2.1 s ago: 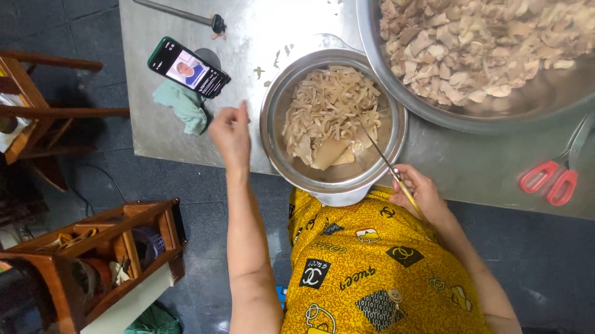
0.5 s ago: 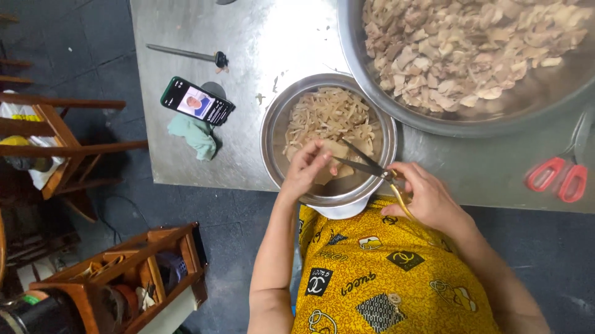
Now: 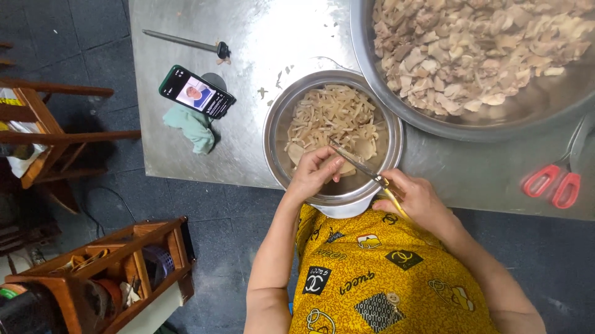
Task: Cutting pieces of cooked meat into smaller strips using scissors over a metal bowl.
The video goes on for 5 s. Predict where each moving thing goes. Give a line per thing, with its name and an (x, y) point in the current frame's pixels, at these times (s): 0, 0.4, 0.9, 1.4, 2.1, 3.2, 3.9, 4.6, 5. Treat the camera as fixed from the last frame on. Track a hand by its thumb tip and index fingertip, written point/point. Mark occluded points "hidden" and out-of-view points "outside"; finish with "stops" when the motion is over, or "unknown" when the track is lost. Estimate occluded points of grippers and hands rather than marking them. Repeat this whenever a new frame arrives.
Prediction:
left hand: (341, 160)/(346, 159) (340, 154)/(344, 148) (348, 161)/(351, 160) (341, 158)/(343, 145) (353, 171)/(351, 177) (344, 161)/(348, 158) (344, 156)/(346, 155) (337, 159)/(340, 148) (341, 157)/(345, 151)

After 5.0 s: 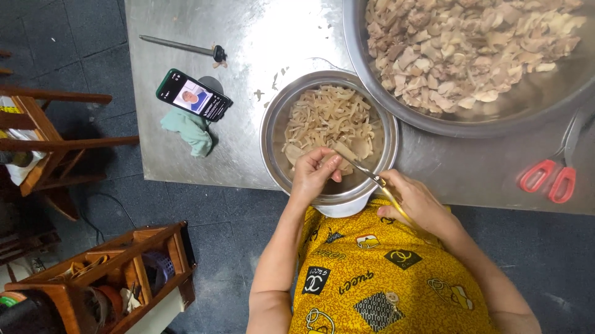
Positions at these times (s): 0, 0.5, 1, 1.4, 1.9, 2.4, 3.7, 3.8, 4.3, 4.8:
left hand: (338, 157)/(341, 151) (336, 161)/(338, 154) (335, 154)/(339, 154) (338, 159)/(343, 158) (330, 149)/(328, 140) (342, 155)/(343, 149) stops

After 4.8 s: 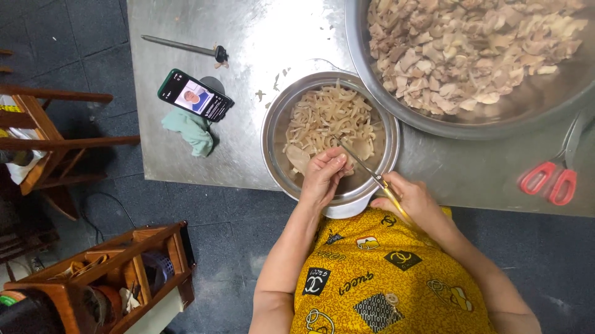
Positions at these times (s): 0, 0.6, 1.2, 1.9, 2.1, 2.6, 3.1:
right hand: (373, 206)/(378, 187) (375, 209)/(381, 177) (375, 206)/(382, 187) (372, 206)/(381, 179) (373, 206)/(381, 184) (372, 209)/(383, 177) (366, 204)/(383, 170)

